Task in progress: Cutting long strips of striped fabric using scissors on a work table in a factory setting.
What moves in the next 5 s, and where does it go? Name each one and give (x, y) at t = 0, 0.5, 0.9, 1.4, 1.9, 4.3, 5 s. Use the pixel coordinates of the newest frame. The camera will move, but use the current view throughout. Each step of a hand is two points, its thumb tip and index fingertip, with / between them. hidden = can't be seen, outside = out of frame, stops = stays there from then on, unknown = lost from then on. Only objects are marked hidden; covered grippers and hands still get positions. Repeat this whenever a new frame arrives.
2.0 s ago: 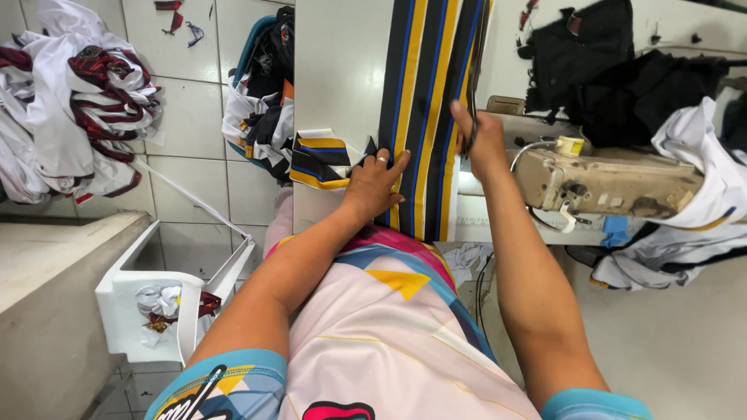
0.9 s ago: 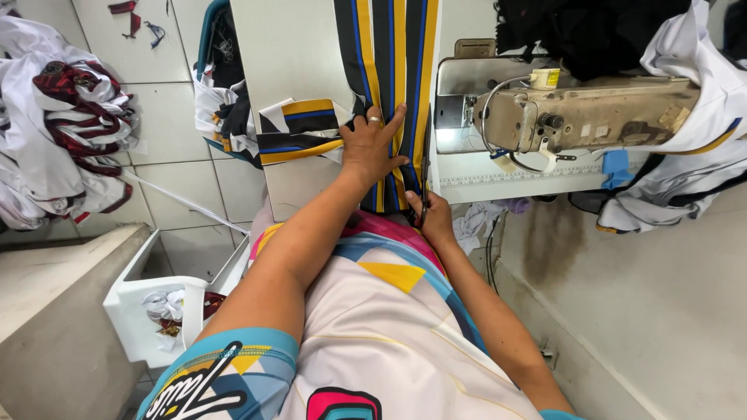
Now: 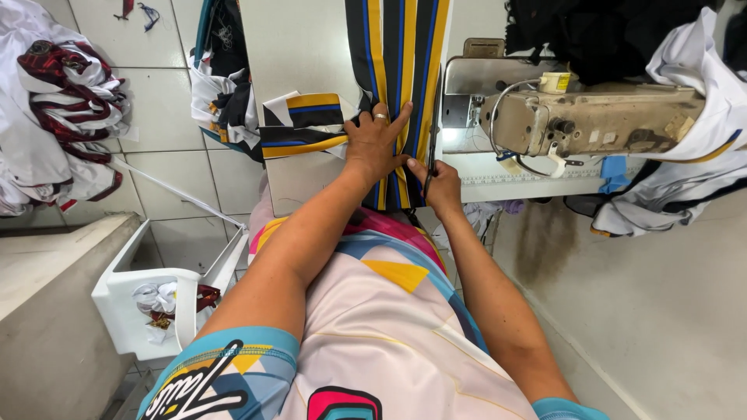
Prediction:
black scissors: (431, 157) (437, 126) (437, 112) (440, 83) (441, 67) (542, 165) (542, 165)
black, yellow and blue striped fabric: (397, 93) (398, 91) (399, 89) (400, 88) (400, 87) outside (635, 25)
white fabric panel with striped edge: (712, 105) (712, 105) (712, 105) (712, 105) (712, 105) (712, 105) outside
left hand: (406, 158)/(409, 101) (407, 159)/(409, 100) (406, 158)/(408, 99) (405, 158)/(406, 98) (404, 158)/(405, 96) outside outside
right hand: (407, 157)/(422, 179) (409, 133)/(429, 156) (410, 118)/(430, 142) (415, 89)/(434, 117) (411, 68)/(431, 98) (585, 183)/(581, 178) outside

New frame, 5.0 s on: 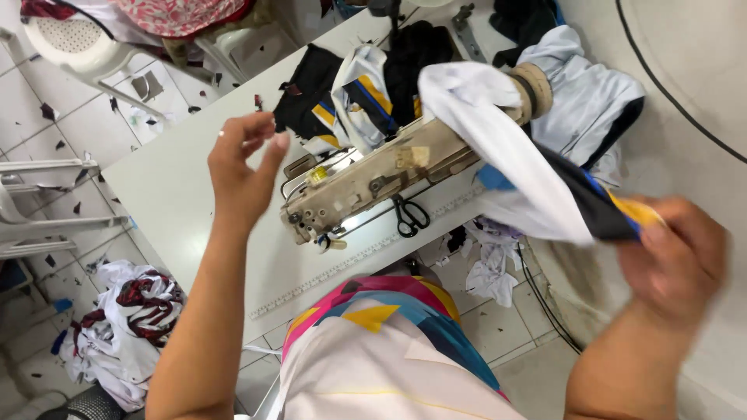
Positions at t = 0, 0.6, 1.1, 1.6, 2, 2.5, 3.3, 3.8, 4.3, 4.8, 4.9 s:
white fabric panel with striped edge: (525, 163) outside (155, 419) (199, 245) (211, 215) (223, 192) (192, 203) (122, 236) outside (205, 230) (217, 228)
left hand: (283, 136)/(271, 120) outside (154, 415)/(154, 405) (184, 299)/(172, 302) (245, 290)/(230, 256) (252, 236)/(236, 198) (239, 312)/(237, 309) (146, 348)/(142, 343) outside (261, 323)/(256, 315) (271, 321)/(273, 312)

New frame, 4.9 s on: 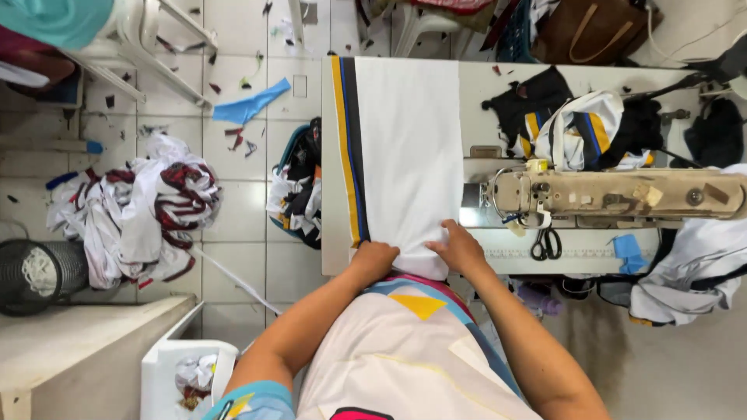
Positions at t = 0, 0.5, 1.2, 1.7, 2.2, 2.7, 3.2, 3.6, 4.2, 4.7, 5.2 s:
black scissors: (545, 241) (545, 241) (508, 271) (321, 307) (327, 255) (331, 254) (359, 282) (378, 278) (377, 264) (372, 245) (370, 224)
white fabric panel with striped edge: (403, 157) (408, 159) (401, 167) (398, 184) (397, 215) (400, 214) (399, 186) (410, 190) (407, 183) (405, 170) (407, 163)
left hand: (390, 264)/(392, 257) (410, 275)/(414, 247) (345, 239)/(360, 227) (325, 246)/(351, 230) (320, 243)/(349, 227) (319, 244)/(349, 227) (327, 253)/(355, 238) (333, 268)/(359, 244) (330, 269)/(356, 245) (328, 262)/(354, 243) (330, 256)/(355, 243)
right hand: (431, 244)/(442, 229) (544, 268)/(553, 251) (485, 278)/(491, 286) (315, 326)/(301, 337) (306, 254)/(290, 264) (315, 249)/(297, 261) (343, 295)/(334, 313) (365, 299)/(371, 310) (360, 284)/(375, 297) (355, 271)/(373, 281) (354, 246)/(370, 258)

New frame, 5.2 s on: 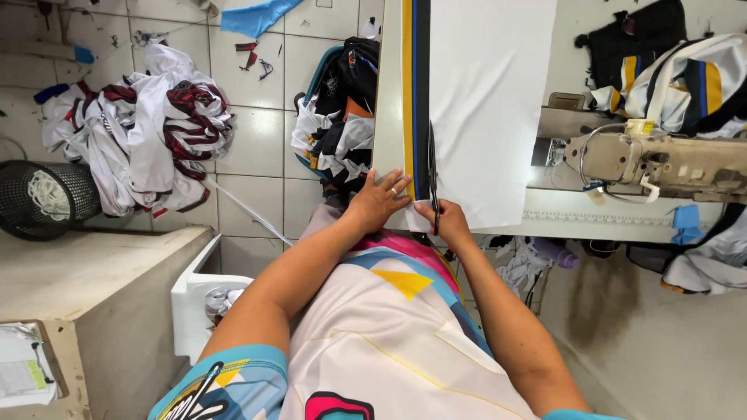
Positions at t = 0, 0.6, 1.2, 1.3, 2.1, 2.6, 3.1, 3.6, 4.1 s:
black scissors: (433, 181) (432, 133) (433, 99) (432, 86) (433, 36) (441, 60) (474, 210) (461, 206) (462, 198)
white fabric panel with striped edge: (481, 111) (484, 87) (486, 64) (489, 63) (493, 57) (495, 62) (502, 108) (495, 117) (504, 117)
narrow yellow, blue and black strip: hidden hidden hidden hidden (417, 70) (417, 70) (433, 119) (433, 133) (437, 133)
left hand: (381, 211)/(409, 198) (386, 200)/(406, 197) (389, 192)/(403, 193) (389, 192)/(402, 194) (388, 190)/(399, 193) (398, 165)/(414, 134) (442, 235)/(448, 225) (420, 220)/(433, 209) (421, 203)/(439, 181)
right hand: (411, 203)/(426, 216) (410, 159)/(426, 175) (413, 122)/(429, 138) (413, 106)/(428, 127) (413, 60)/(429, 83) (429, 82)/(440, 104) (458, 236)/(472, 240) (447, 231)/(458, 238) (443, 224)/(457, 234)

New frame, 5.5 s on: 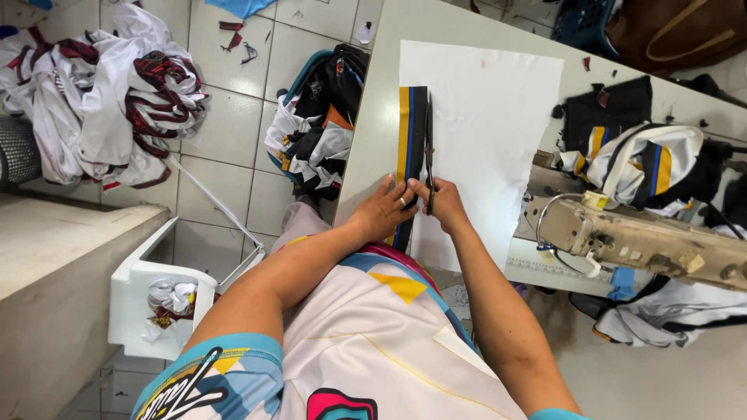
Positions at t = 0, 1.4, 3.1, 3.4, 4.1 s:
black scissors: (428, 157) (486, 91) (451, 228) (458, 230) (541, 273)
white fabric panel with striped edge: (479, 152) (475, 165) (464, 179) (464, 179) (417, 173)
narrow yellow, blue and black strip: (410, 157) (413, 169) (687, 149) (659, 154) (614, 161)
left hand: (395, 230)/(417, 207) (420, 180)/(431, 144) outside/(730, 189) unknown
right hand: (405, 177)/(421, 194) (495, 121)/(506, 108) (447, 256)/(454, 252) (453, 254)/(456, 255) (525, 288)/(529, 295)

